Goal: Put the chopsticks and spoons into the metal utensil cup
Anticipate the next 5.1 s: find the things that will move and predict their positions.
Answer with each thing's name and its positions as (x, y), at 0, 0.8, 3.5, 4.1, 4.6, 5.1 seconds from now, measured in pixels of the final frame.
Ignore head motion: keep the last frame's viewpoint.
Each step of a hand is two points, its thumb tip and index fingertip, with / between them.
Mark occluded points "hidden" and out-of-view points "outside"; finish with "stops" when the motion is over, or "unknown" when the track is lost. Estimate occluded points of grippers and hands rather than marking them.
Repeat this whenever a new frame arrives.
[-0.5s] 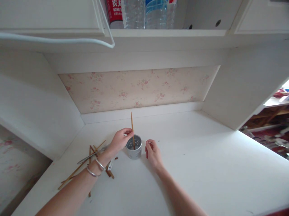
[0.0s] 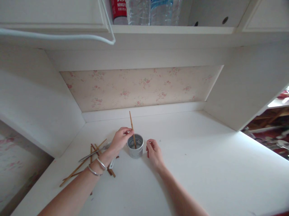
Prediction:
wooden chopstick: (84, 163) (84, 163) (119, 136) (143, 123) (136, 130) (136, 130)
left hand: (134, 131)/(133, 131) (126, 145)/(123, 152) (137, 168)/(130, 173) (128, 156)/(123, 157) (132, 158)/(126, 146) (132, 160)/(128, 145)
right hand: (148, 141)/(146, 143) (147, 142)/(146, 144) (112, 146)/(110, 141) (137, 126)/(137, 128) (133, 133)/(132, 133) (131, 133)/(131, 135)

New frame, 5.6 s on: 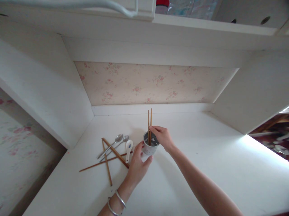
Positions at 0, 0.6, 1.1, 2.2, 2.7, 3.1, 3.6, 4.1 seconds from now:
wooden chopstick: (107, 162) (107, 162) (107, 162) (107, 162) (99, 166) (132, 128) (150, 121) (150, 125)
metal utensil cup: (151, 143) (151, 143) (151, 143) (155, 143) (155, 144) (155, 143) (156, 142) (157, 142)
left hand: (150, 156)/(145, 141) (150, 156)/(145, 141) (150, 157)/(146, 142) (111, 162)/(107, 171) (104, 163)/(98, 175) (136, 136)/(133, 132) (153, 125)/(150, 124) (152, 130)/(150, 127)
right hand: (150, 127)/(148, 130) (151, 128)/(148, 132) (157, 137)/(155, 130) (151, 153)/(155, 136) stops

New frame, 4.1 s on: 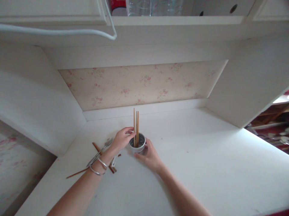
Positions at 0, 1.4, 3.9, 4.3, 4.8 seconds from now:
wooden chopstick: (103, 158) (103, 158) (131, 124) (142, 126) (140, 133)
metal utensil cup: (138, 144) (138, 145) (134, 149) stops
left hand: (136, 132)/(136, 128) (133, 140)/(130, 132) (139, 157)/(133, 143) stops
right hand: (136, 155)/(140, 137) (136, 156)/(140, 138) (125, 130)/(128, 125) (138, 128)/(139, 130) (137, 136)/(137, 137)

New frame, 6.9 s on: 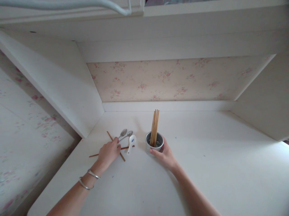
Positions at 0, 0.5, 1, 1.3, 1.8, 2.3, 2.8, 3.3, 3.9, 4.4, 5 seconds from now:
wooden chopstick: (116, 146) (122, 147) (128, 147) (140, 123) (157, 119) (160, 126) (161, 127) (158, 126) (156, 128) hidden hidden
left hand: (119, 145)/(118, 144) (125, 144)/(123, 144) (132, 143)/(130, 137) (143, 127)/(141, 121) (160, 120)/(158, 122) (162, 129)/(158, 133) (163, 130)/(157, 134) (160, 130)/(156, 135) (152, 153)/(149, 135) (158, 156)/(153, 138) (155, 160)/(149, 141)
right hand: (150, 150)/(155, 134) (151, 150)/(155, 134) (151, 150)/(155, 134) (151, 150)/(156, 133) (151, 150)/(156, 133) (151, 151)/(156, 133) (151, 151)/(156, 134) (151, 151)/(156, 133) (151, 150)/(156, 134) (154, 152)/(166, 131) (102, 158)/(104, 157)

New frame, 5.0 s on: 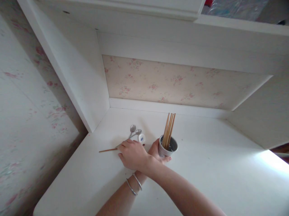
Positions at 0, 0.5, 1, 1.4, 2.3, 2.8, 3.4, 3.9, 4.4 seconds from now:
wooden chopstick: (121, 148) (114, 151) (181, 116) (177, 129) (174, 131) stops
metal spoon: (130, 135) (130, 135) (130, 135) (130, 135) (130, 135) (130, 135) (131, 136) (134, 130) (159, 125)
metal utensil cup: (168, 146) (168, 147) (169, 147) (169, 147) (171, 146) (172, 146) stops
right hand: (120, 154)/(121, 153) (118, 151)/(118, 150) (182, 121)/(178, 121) (179, 130)/(176, 131) (175, 147)/(174, 135) (171, 152)/(173, 137) stops

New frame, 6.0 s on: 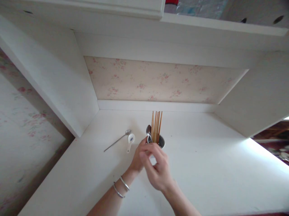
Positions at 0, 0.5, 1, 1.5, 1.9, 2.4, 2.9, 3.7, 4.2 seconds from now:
long thin metal spoon: (118, 140) (113, 142) (108, 143) (158, 126) (166, 134) (164, 136) (165, 136) (163, 139) (163, 139)

